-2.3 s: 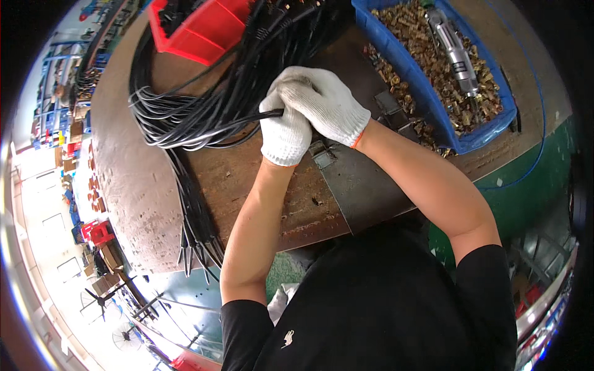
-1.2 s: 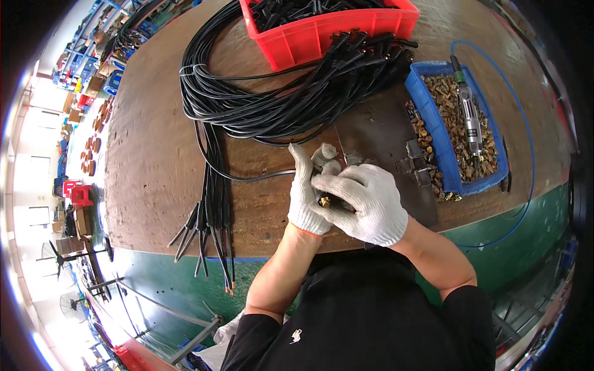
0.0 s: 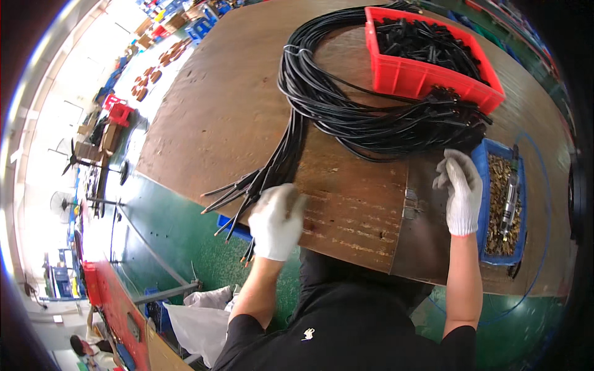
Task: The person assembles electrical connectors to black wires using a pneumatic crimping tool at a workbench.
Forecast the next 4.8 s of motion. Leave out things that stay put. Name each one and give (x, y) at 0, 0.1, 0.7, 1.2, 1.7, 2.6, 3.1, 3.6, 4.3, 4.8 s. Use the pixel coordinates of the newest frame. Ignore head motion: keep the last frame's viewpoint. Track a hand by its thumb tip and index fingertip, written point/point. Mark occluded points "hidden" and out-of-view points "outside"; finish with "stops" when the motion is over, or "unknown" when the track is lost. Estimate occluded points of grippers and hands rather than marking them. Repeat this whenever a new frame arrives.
black cable: hidden hidden (331, 188) (323, 181) (329, 172) (334, 183) (329, 182) stops
brass connector: hidden hidden hidden hidden hidden hidden (512, 225) (425, 200) (420, 199) (409, 204)
left hand: (301, 198)/(293, 189) (271, 202)/(262, 196) (333, 235)/(341, 222) (334, 237)/(350, 226) (357, 211)/(368, 204) (382, 210)/(389, 203) (382, 209)/(399, 197) (385, 206)/(403, 192) (387, 205)/(406, 190) (389, 207)/(402, 195)
right hand: (453, 159)/(446, 150) (442, 167)/(436, 159) (381, 218)/(377, 210) (378, 241)/(381, 221) (386, 230)/(390, 221) (484, 236)/(484, 230) (502, 221)/(503, 216) (433, 204)/(430, 191) (428, 204)/(424, 191) (415, 207)/(412, 198)

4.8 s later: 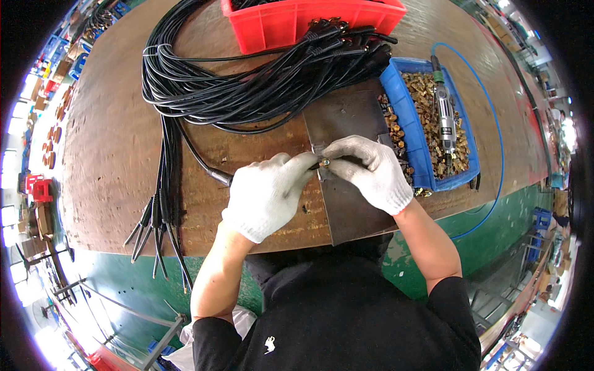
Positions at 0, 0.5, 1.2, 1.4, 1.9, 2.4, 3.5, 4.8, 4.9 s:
silver pneumatic tool with blue hose: (445, 111) (445, 111) (445, 111) (438, 104) (486, 115) (396, 110) (372, 111) (448, 111) (447, 113)
right hand: (333, 164)/(326, 154) (326, 163)/(322, 155) (338, 155)/(336, 147) (424, 117)/(433, 96) (482, 105)/(472, 87) (360, 116)/(359, 86) (311, 140)/(322, 118) (437, 94)/(451, 88) (424, 95)/(428, 85)

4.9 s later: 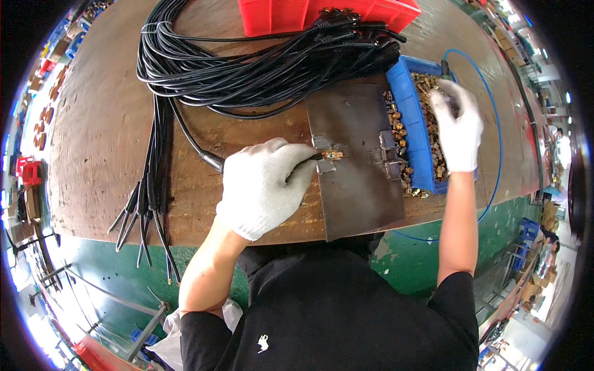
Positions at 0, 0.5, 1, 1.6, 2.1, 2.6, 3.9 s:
black cable: (213, 160) (218, 157) (237, 135) (253, 157) (263, 168) (285, 180) (288, 111)
brass connector: (333, 155) (335, 155) (358, 120) (326, 167) (302, 210) (312, 188) hidden
left hand: (307, 165)/(307, 155) (313, 168)/(314, 155) (242, 157)/(236, 118) (257, 166)/(257, 134) (270, 177)/(265, 145) (285, 192)/(283, 155) (305, 137)/(293, 111)
right hand: (431, 97)/(435, 88) (342, 151)/(332, 146) (370, 110)/(355, 111) (328, 182)/(330, 160) (307, 238)/(303, 231) (317, 208)/(325, 188) (334, 83)/(318, 96)

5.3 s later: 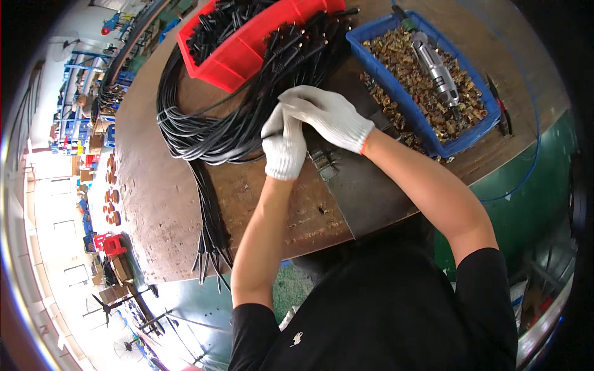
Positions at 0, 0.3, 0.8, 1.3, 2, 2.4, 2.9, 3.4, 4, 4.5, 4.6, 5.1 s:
black cable: (269, 135) (248, 190) (255, 187) hidden hidden hidden hidden hidden hidden hidden hidden hidden
black cable: hidden hidden hidden hidden (224, 243) (225, 241) (257, 212) (251, 197) (244, 196) (246, 201) (240, 206) (237, 213)
brass connector: hidden (306, 169) (297, 197) hidden hidden hidden hidden hidden hidden hidden hidden hidden
black connector sleeve: hidden (288, 171) (294, 191) hidden hidden hidden hidden hidden hidden hidden hidden hidden
left hand: (284, 107)/(293, 101) (233, 156)/(273, 149) (261, 162)/(291, 154) (255, 203)/(284, 178) (233, 257)/(227, 257) (241, 254)/(231, 253) (272, 247)/(269, 235) (297, 220)/(300, 208) (302, 198)/(308, 183) (305, 200)/(310, 189) (299, 202)/(304, 190) (296, 194)/(298, 185)
right hand: (289, 102)/(284, 102) (305, 176)/(298, 143) (290, 209)/(280, 186) (297, 70)/(300, 60) (303, 127)/(300, 125) (310, 141)/(305, 138) (305, 189)/(300, 181) (307, 206)/(300, 187) (335, 189)/(339, 180) (342, 193)/(357, 185) (364, 158)/(371, 155) (394, 76)/(390, 75)

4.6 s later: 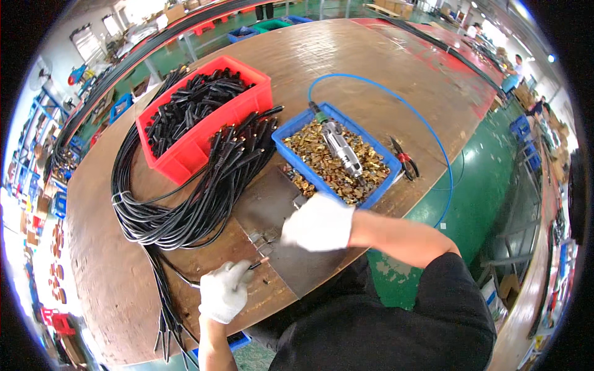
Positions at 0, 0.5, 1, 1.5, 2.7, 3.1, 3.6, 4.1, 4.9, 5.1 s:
silver pneumatic tool with blue hose: (338, 143) (338, 143) (338, 143) (338, 143) (338, 143) (338, 143) (338, 143) (338, 143) (347, 128) (370, 116)
black cable: (197, 285) (195, 291) (198, 297) (200, 290) (200, 288) (201, 290) stops
brass connector: hidden hidden (293, 156) (267, 233) (262, 241) (259, 246) (260, 244) (263, 244) stops
left hand: (246, 278)/(248, 268) (243, 272)/(243, 264) (242, 276)/(247, 256) (246, 270)/(247, 248) (248, 270)/(250, 245) (250, 261)/(248, 253) (254, 256)/(252, 251) stops
right hand: (292, 234)/(298, 231) (310, 163)/(307, 163) (300, 164)/(295, 156) (274, 227)/(265, 222) (269, 237)/(261, 233) (264, 246)/(258, 241) (265, 240)/(261, 237) (270, 238)/(264, 236) (349, 145)/(351, 113) (360, 119)/(349, 108)

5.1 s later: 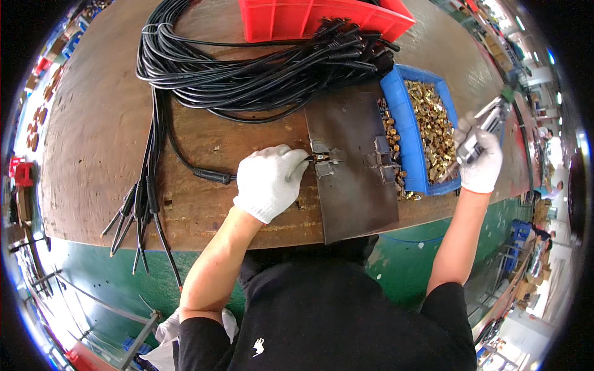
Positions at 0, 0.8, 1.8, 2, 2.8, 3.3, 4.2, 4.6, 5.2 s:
silver pneumatic tool with blue hose: (485, 128) (398, 119) (377, 119) (387, 118) (442, 120) (444, 124) stops
black cable: (213, 175) (211, 177) (211, 176) (212, 175) (212, 175) (219, 170) (244, 135) (267, 161) (264, 174)
brass connector: (321, 158) (319, 158) (316, 158) (318, 156) (334, 160) (333, 156) (364, 132) (324, 222) (316, 243)
left hand: (302, 162)/(303, 157) (301, 163)/(300, 158) (300, 162)/(300, 158) (300, 161)/(299, 156) (310, 170)/(309, 161) (313, 168)/(313, 155) (238, 148)/(240, 118) (259, 171)/(262, 135) (267, 177)/(266, 144)
right hand: (481, 124)/(473, 107) (347, 137)/(356, 110) (314, 141)/(323, 120) (330, 127)/(336, 102) (436, 106)/(449, 95) (338, 157)/(329, 149) (372, 125)/(361, 122) (318, 248)/(331, 238) (322, 262)/(323, 260)

